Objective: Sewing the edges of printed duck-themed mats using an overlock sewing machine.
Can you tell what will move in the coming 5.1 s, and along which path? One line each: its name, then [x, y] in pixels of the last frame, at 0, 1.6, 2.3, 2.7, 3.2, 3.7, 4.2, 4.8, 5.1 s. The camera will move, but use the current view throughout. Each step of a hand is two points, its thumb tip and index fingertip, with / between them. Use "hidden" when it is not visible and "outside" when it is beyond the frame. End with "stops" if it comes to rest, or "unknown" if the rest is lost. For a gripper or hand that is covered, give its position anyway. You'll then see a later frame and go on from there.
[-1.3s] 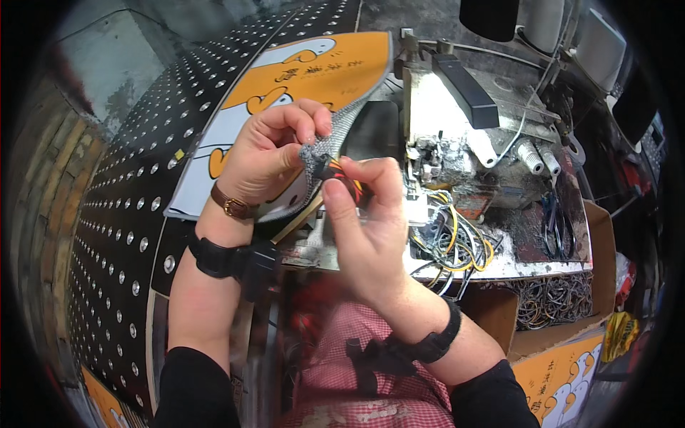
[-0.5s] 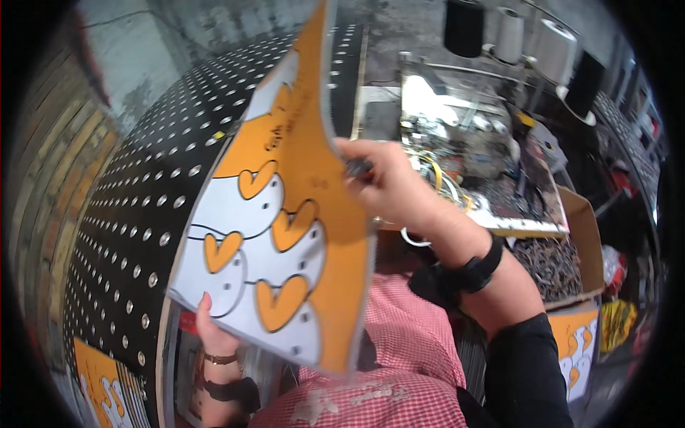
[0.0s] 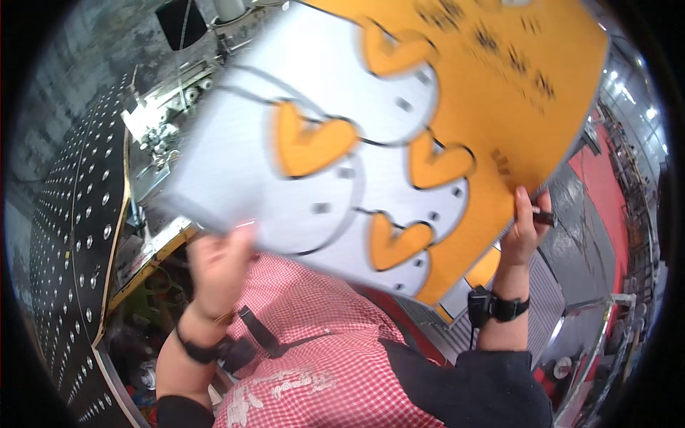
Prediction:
orange duck-print mat: [396, 134] hidden [442, 202] stops
orange duck-print mat: hidden hidden [100, 352] [102, 286] [105, 272] [97, 241] [94, 205] [96, 190] [42, 180]
small dark thread snips: [543, 217] [223, 189] [169, 266] [201, 209] [201, 207] [216, 223] [205, 202] [188, 190] [108, 306]
right hand: [524, 190]/[529, 171] [219, 197]/[205, 201] [156, 280]/[157, 280] [183, 219]/[181, 223] [183, 218]/[183, 220] [194, 237]/[191, 217] [188, 212]/[186, 207] [178, 195]/[174, 185] [114, 299]/[93, 278]

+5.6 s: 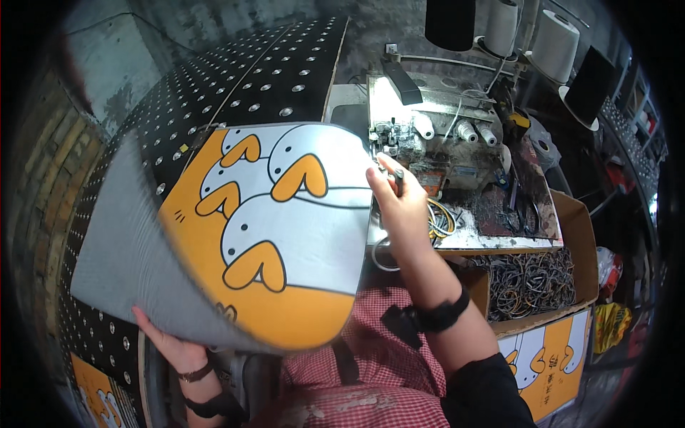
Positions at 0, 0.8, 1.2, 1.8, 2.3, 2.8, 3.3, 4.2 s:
orange duck-print mat: [225, 251] [257, 285] [261, 246] [273, 198] [289, 150] [297, 114] [273, 109] [237, 259]
small dark thread snips: [397, 180] [393, 201] [388, 256] [387, 300] [403, 292] [396, 212] [394, 221] [392, 199]
left hand: [132, 309]/[151, 286] [157, 359]/[178, 320] [172, 340]/[192, 305] [156, 292]/[161, 274] [175, 223]/[170, 207] [201, 159]/[199, 149] [199, 166]/[190, 152] [147, 338]/[153, 314]
right hand: [369, 175]/[373, 167] [377, 201]/[379, 179] [361, 256]/[375, 220] [359, 296]/[373, 259] [371, 284]/[376, 272] [381, 207]/[383, 201] [378, 213]/[385, 191] [365, 206]/[370, 182]

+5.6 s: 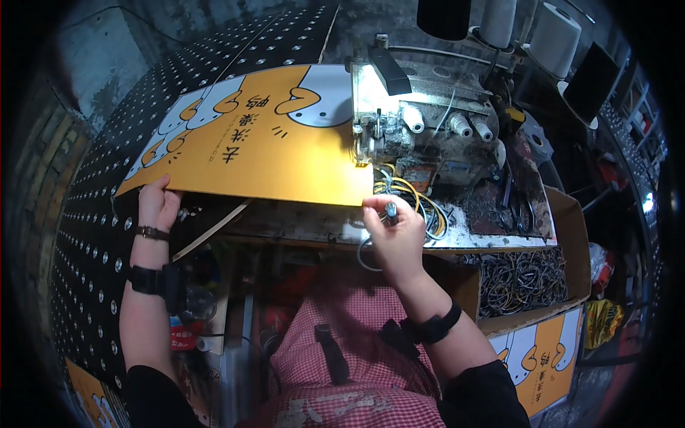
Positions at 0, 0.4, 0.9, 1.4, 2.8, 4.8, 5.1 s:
orange duck-print mat: [252, 128] [237, 104] [224, 221] [208, 273] [248, 231] [265, 95] [257, 91]
small dark thread snips: [391, 213] [374, 212] [249, 300] [359, 181] [380, 271] [378, 277] [353, 243]
left hand: [166, 174]/[167, 162] [175, 139]/[169, 130] [93, 314]/[114, 275] [96, 332]/[108, 292] [131, 333]/[141, 298] [177, 141]/[175, 139] [261, 129]/[282, 107]
right hand: [369, 209]/[369, 203] [357, 210]/[360, 192] [222, 314]/[233, 293] [331, 183]/[344, 160] [354, 264]/[368, 233] [354, 272]/[350, 257] [342, 250]/[343, 238]

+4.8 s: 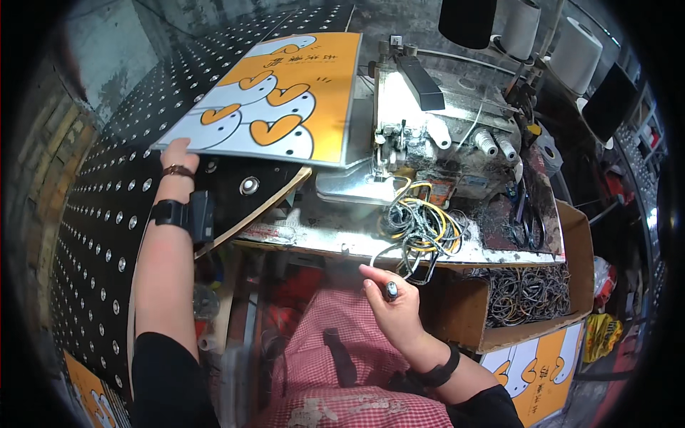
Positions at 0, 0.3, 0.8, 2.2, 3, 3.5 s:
orange duck-print mat: [278, 94] [272, 92] [279, 90] [244, 99] [217, 258] [584, 364]
small dark thread snips: [391, 290] [367, 254] [346, 177] [285, 163] [280, 233] outside
left hand: [185, 139]/[183, 136] [276, 132]/[298, 110] [323, 154]/[327, 144] [264, 149]/[265, 136] [149, 307]/[153, 290] [459, 368]/[463, 366]
right hand: [367, 284]/[363, 269] [356, 261]/[357, 249] [357, 162]/[336, 195] [288, 177]/[297, 162] [286, 237]/[258, 199] [573, 418]/[584, 410]

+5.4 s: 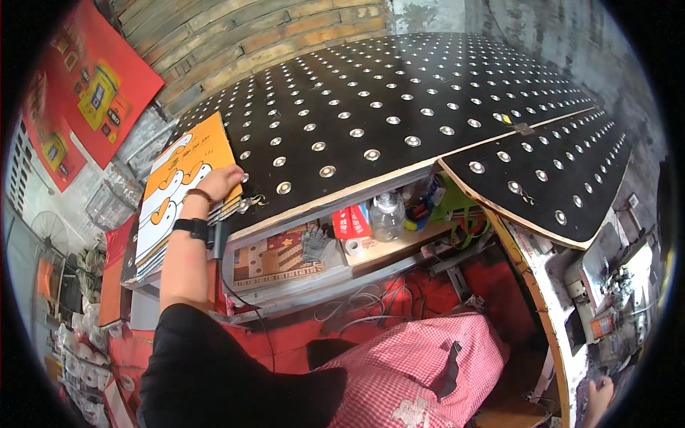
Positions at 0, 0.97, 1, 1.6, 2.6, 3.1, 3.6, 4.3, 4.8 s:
orange duck-print mat: [184, 182] [440, 220] [428, 217] [524, 262] [542, 240] [570, 216] [590, 197] [584, 208] [565, 229]
small dark thread snips: hidden [499, 268] [496, 264] [568, 334] [550, 361] [558, 366] [586, 324] [537, 274] [597, 300]
left hand: [241, 178]/[242, 176] [300, 194]/[294, 166] [279, 196]/[264, 178] [371, 203]/[372, 196] [403, 148]/[410, 149] [453, 132]/[456, 131] [490, 122]/[490, 121] [459, 189]/[484, 164] [436, 154]/[425, 156]
right hand: [588, 391]/[597, 387] [485, 258]/[486, 257] [483, 255]/[484, 255] [567, 318]/[562, 313] [549, 342]/[556, 331] [556, 343]/[560, 339] [585, 313]/[586, 309] [538, 265]/[549, 255] [596, 283]/[607, 280]

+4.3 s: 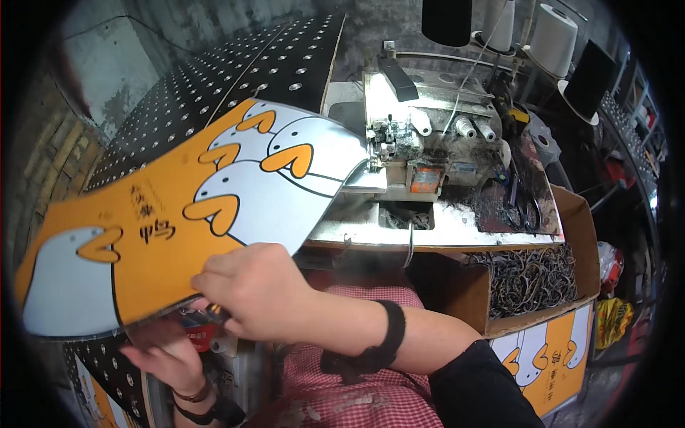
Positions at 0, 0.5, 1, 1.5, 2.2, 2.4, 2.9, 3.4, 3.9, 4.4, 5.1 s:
orange duck-print mat: [198, 203] [204, 243] [222, 304] [252, 251] [266, 220] [270, 194] [279, 153] [288, 115] [262, 106] [239, 222] [232, 265]
small dark thread snips: [216, 311] [374, 182] [378, 204] [389, 251] [394, 249] [398, 264] [405, 279] [394, 208] [377, 220] [365, 304] [382, 202]
left hand: [120, 338]/[121, 291] [117, 303]/[135, 285] [141, 379]/[148, 339] [162, 319]/[178, 281] [140, 308]/[150, 286] [148, 285]/[156, 266] [165, 222]/[168, 208] [190, 163]/[191, 153] [191, 156]/[187, 143] [150, 268]/[163, 249] [158, 336]/[155, 317]
right hand: [209, 305]/[211, 283] [349, 178]/[365, 154] [361, 207]/[367, 181] [366, 251]/[372, 223] [370, 244]/[375, 220] [371, 257]/[377, 230] [374, 271]/[374, 256] [379, 206]/[378, 200] [357, 209]/[358, 189] [347, 290]/[337, 275] [358, 207]/[364, 181]

